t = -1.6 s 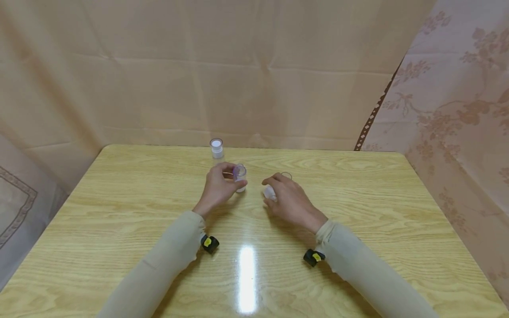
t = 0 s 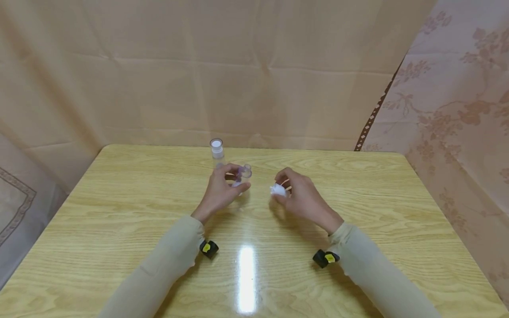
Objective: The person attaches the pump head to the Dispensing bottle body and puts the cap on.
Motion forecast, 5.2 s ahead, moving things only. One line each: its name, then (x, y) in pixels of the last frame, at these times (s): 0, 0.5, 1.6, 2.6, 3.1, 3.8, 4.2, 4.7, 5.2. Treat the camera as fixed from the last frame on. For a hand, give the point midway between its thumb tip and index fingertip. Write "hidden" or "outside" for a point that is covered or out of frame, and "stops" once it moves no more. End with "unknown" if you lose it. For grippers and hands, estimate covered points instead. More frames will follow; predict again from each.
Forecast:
clear dispensing bottle body: (242, 178) (244, 179) (251, 184) (255, 187) stops
white pump head: (278, 190) (283, 180) (279, 174) (276, 178) stops
left hand: (248, 178) (249, 180) (256, 185) (261, 189) stops
right hand: (275, 189) (278, 182) (278, 176) (275, 180) stops

